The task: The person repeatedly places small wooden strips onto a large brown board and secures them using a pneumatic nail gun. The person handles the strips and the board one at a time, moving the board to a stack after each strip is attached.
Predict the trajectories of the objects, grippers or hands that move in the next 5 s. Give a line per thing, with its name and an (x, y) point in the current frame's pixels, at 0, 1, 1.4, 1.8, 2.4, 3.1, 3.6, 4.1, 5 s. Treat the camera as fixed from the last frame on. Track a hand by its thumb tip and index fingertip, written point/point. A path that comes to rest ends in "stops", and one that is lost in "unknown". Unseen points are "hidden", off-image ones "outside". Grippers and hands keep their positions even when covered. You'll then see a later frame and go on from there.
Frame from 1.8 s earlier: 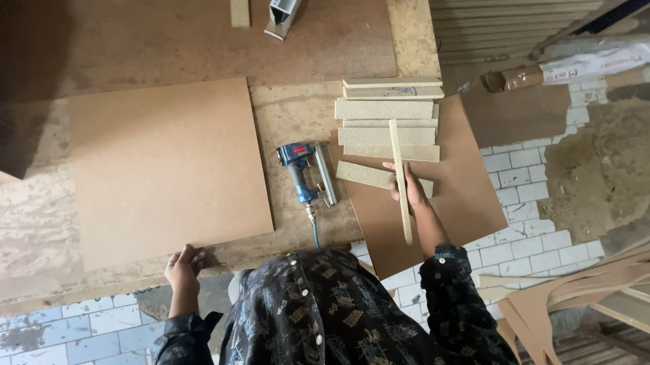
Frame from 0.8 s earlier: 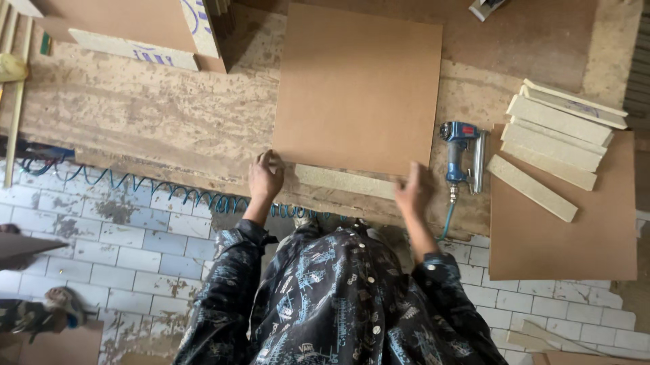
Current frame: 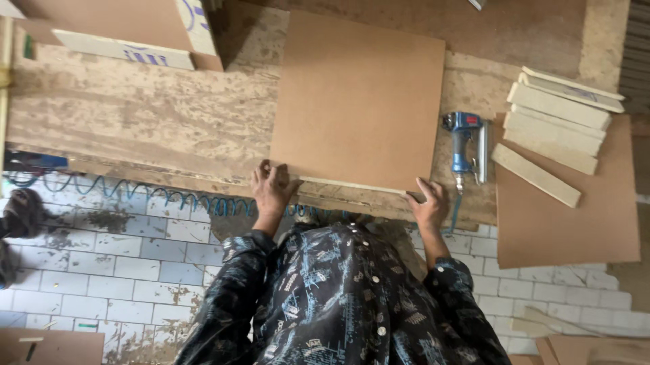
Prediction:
large brown board: (357, 103) (356, 100) (349, 100) (345, 103) (343, 102) (323, 79) (369, 65) (384, 45) (355, 67)
blue pneumatic nail gun: (464, 142) (462, 131) (463, 147) (354, 185) (375, 182) (474, 153) (484, 152) stops
small pale wooden strip: (536, 175) (536, 175) (536, 175) (536, 175) (536, 175) (536, 175) (529, 165) (439, 193) (351, 159)
left hand: (299, 181)/(280, 165) (311, 183)/(294, 160) (332, 186)/(326, 161) (333, 189)/(327, 161) (334, 187)/(328, 159) (265, 117)/(269, 132) (333, 133)/(337, 140) (379, 109)/(379, 116) (271, 107)/(253, 95)
right hand: (403, 193)/(420, 176) (439, 159)/(462, 135) (444, 156)/(460, 151) (359, 204)/(365, 199) (387, 200)/(393, 187) (444, 171)/(465, 155) (537, 176)/(540, 174) (453, 216)/(464, 190) (425, 171)/(448, 152)

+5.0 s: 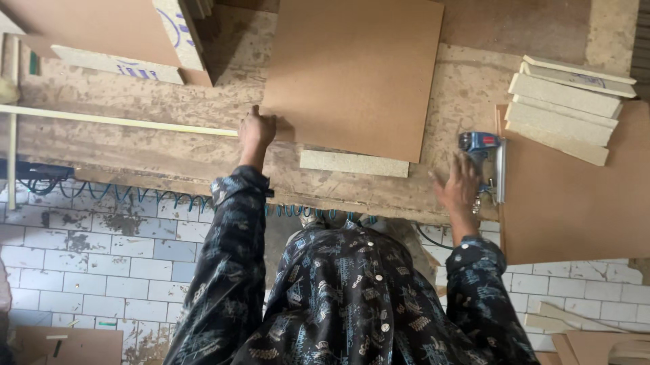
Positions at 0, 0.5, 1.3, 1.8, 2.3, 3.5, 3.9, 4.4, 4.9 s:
large brown board: (352, 71) (350, 80) (358, 85) (354, 94) (344, 95) (357, 104) (318, 66) (388, 49) (403, 54)
blue pneumatic nail gun: (481, 157) (481, 157) (481, 157) (483, 159) (381, 183) (473, 166) (482, 175) stops
left hand: (271, 116)/(253, 106) (288, 153)/(268, 140) (302, 172)/(295, 159) (326, 183)/(321, 161) (331, 181)/(328, 170) (284, 143)/(271, 146) (282, 132)/(291, 135) (423, 132)/(423, 139) (397, 135)/(397, 142)
right hand: (428, 173)/(452, 153) (400, 177)/(423, 149) (409, 175)/(429, 160) (461, 181)/(492, 161) (385, 198)/(388, 189) (456, 180)/(481, 163) (399, 180)/(393, 169) (549, 150)/(567, 121) (583, 100)/(580, 91)

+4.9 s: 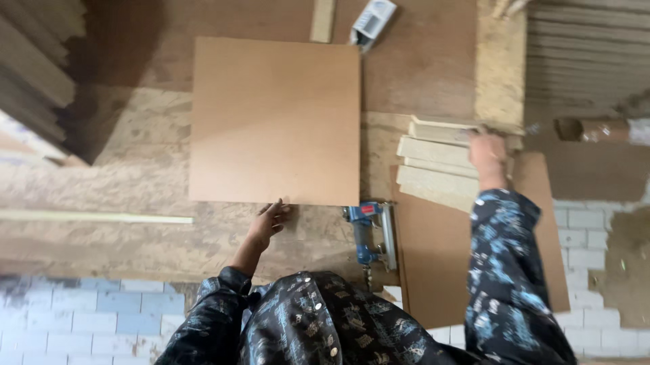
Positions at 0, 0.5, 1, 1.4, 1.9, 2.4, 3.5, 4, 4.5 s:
large brown board: (276, 122) (268, 124) (260, 135) (249, 137) (256, 145) (246, 149) stops
small wooden strip with blue writing: (465, 136) (451, 122) (244, 252) (248, 234) (248, 234) (252, 237) hidden (242, 239) (246, 236)
left hand: (280, 201)/(285, 206) (252, 208)/(260, 213) (185, 202)/(192, 208) (185, 204)/(190, 207) (199, 218)/(203, 223) (212, 246)/(188, 227) (206, 234)/(181, 218) (175, 237)/(151, 225) (184, 236)/(167, 223)
right hand: (474, 145)/(472, 135) (459, 135)/(464, 132) (260, 255)/(256, 245) (292, 249)/(305, 231) (326, 239)/(350, 218) (313, 240)/(325, 213) (320, 229)/(331, 214) stops

